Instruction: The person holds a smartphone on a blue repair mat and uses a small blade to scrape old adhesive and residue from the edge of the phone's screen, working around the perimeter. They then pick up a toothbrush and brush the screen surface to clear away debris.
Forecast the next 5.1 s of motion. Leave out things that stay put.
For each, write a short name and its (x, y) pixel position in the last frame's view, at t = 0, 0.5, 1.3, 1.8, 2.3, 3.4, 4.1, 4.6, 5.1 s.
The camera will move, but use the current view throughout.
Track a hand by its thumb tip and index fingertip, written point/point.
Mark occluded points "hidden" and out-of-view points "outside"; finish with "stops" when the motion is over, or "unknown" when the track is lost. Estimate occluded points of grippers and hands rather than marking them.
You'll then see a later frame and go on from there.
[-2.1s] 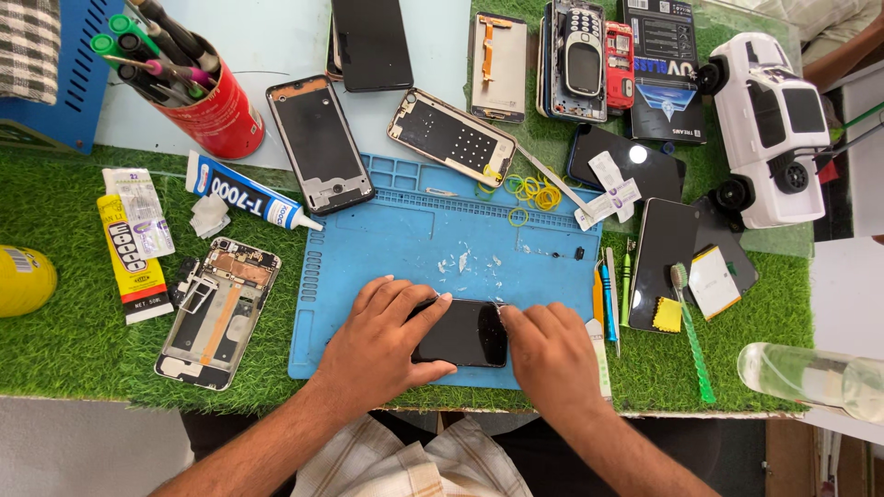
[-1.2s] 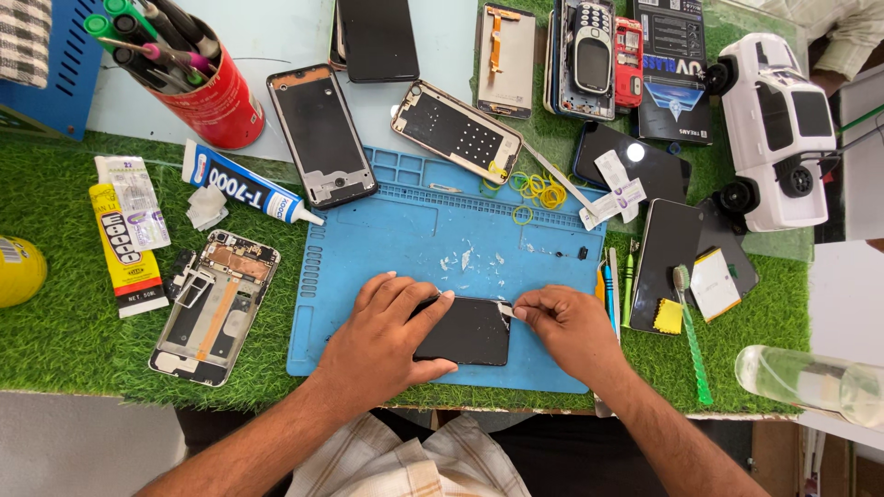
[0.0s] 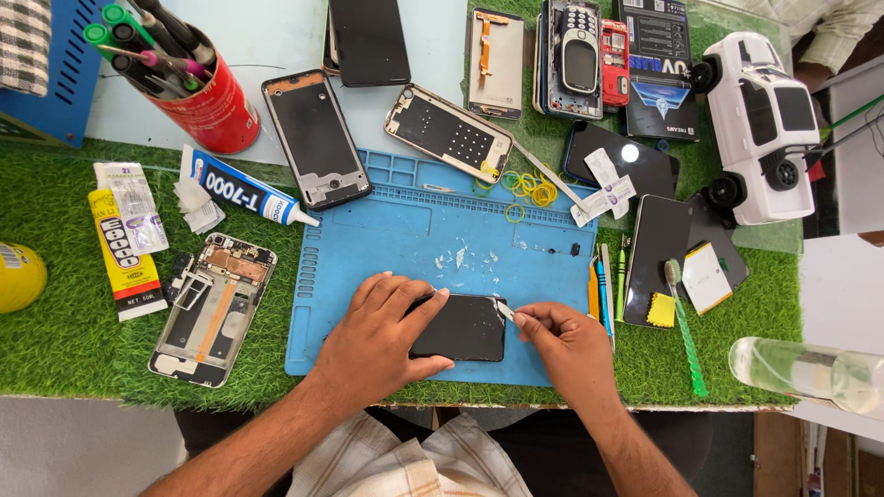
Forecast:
small metal scalpel blade: (506, 311) (502, 309) (494, 307) (501, 311) (527, 310) (525, 329) hidden hidden (525, 327)
right hand: (520, 319)/(517, 316) (513, 318)/(509, 315) (494, 322)/(496, 318) (509, 321)/(508, 310) (538, 310)/(537, 303) (533, 320)/(524, 304) (521, 308)/(498, 293) (514, 301)/(494, 287) (504, 298)/(490, 288)

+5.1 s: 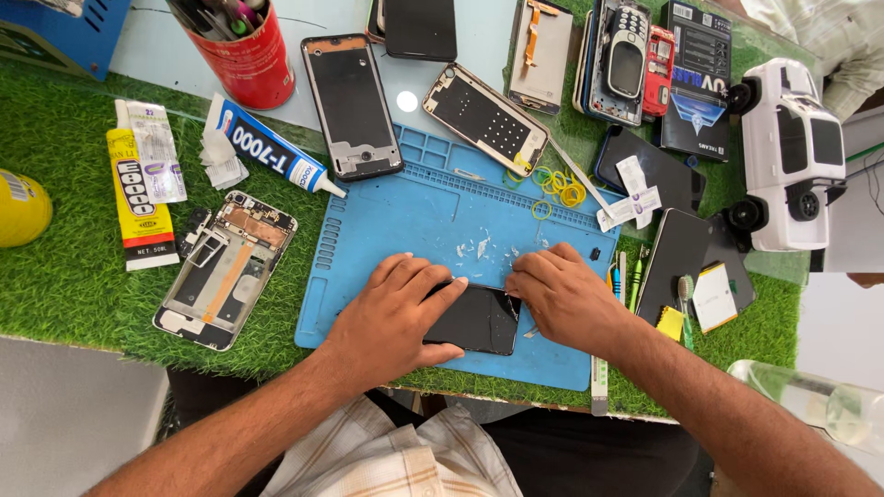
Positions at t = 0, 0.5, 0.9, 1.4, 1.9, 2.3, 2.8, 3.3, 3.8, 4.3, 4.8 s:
small metal scalpel blade: (532, 333) (532, 333) (532, 333) (532, 333) (532, 333) (532, 333) (532, 333) (537, 327) (539, 324) (541, 323) (550, 323)
right hand: (520, 299)/(507, 288) (534, 265)/(527, 261) (543, 267)/(544, 264) (539, 283)/(552, 284) (551, 296)/(555, 286) (546, 294)/(550, 293) (542, 300)/(545, 299) (553, 332)/(568, 331) (521, 344)/(565, 320) (522, 343)/(561, 317) (539, 332)/(570, 314)

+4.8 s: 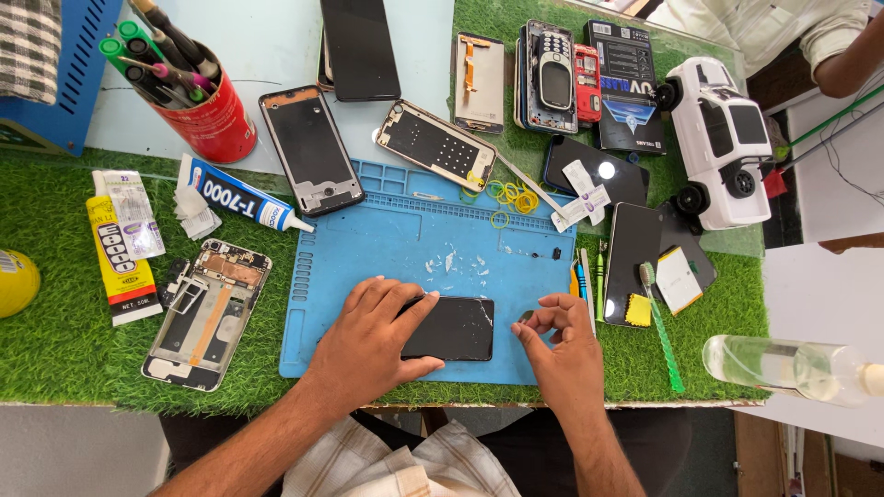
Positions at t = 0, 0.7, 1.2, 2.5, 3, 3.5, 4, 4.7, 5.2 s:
small metal scalpel blade: (525, 319) (511, 334) (498, 325) (494, 325) (494, 324) (487, 316) (485, 341) (489, 309) (485, 295)
right hand: (516, 329)/(542, 307) (516, 342)/(512, 330) (512, 330)/(509, 320) (516, 353)/(506, 325) (513, 346)/(505, 325) (507, 336)/(497, 316) (504, 351)/(494, 337) (508, 324)/(500, 311) (501, 307)/(494, 294)

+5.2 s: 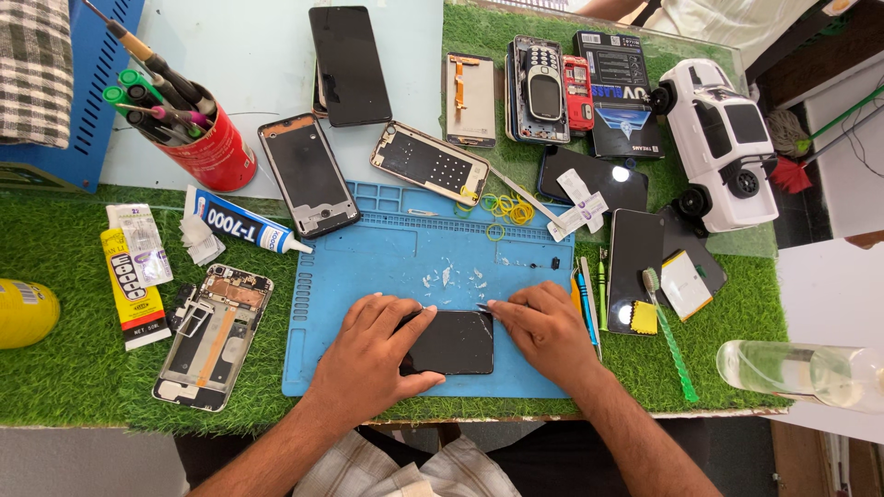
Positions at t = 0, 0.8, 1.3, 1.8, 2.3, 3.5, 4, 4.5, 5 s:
small metal scalpel blade: (485, 306) (468, 340) (464, 318) (478, 290) (467, 319) (487, 333) (493, 324) (493, 321) (500, 306)
left hand: (439, 385)/(427, 311) (440, 384)/(429, 292) (440, 388)/(421, 286) (441, 387)/(423, 285) (440, 388)/(428, 290) (440, 385)/(431, 298) stops
right hand: (502, 318)/(493, 305) (489, 350)/(480, 338) (484, 331)/(474, 317) (489, 304)/(485, 291) (485, 332)/(478, 318) (505, 337)/(497, 327) (509, 329)/(503, 319) (509, 330)/(503, 320) (512, 315)/(510, 305)

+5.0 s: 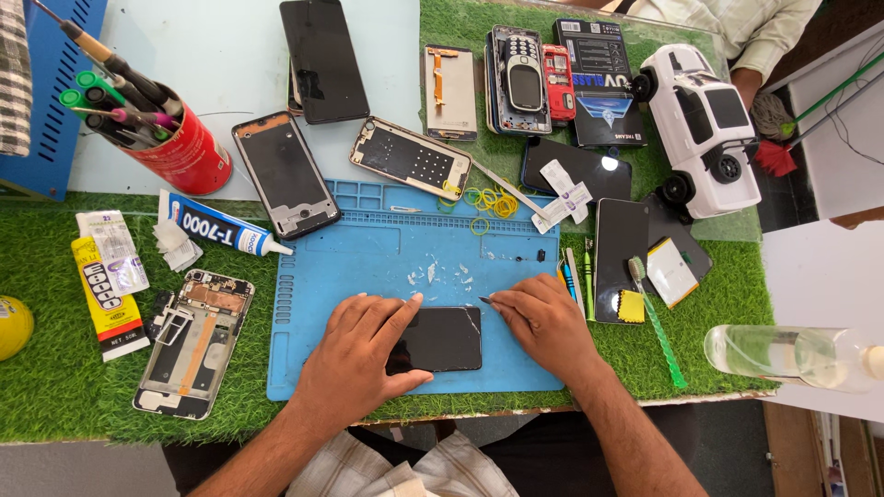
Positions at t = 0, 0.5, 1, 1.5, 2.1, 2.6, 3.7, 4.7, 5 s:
small metal scalpel blade: (486, 300) (488, 292) (483, 288) (484, 296) (502, 306) (486, 323) (490, 332) stops
right hand: (498, 309)/(496, 299) (502, 299)/(499, 289) (494, 297)/(496, 287) (506, 317)/(490, 300) (511, 310)/(509, 304) (500, 328)/(499, 322) (500, 331)/(501, 336) stops

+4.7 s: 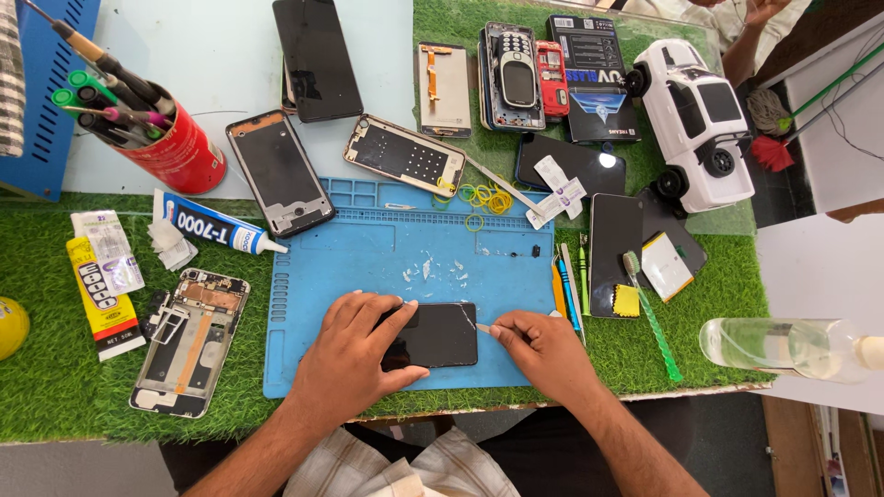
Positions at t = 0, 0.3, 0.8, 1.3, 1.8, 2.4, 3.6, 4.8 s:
right hand: (495, 329)/(496, 332) (492, 330)/(492, 335) (488, 329)/(490, 335) (490, 329)/(494, 344) (496, 326)/(496, 335) (492, 332)/(489, 336) (491, 324)/(492, 330) (488, 319)/(483, 317)

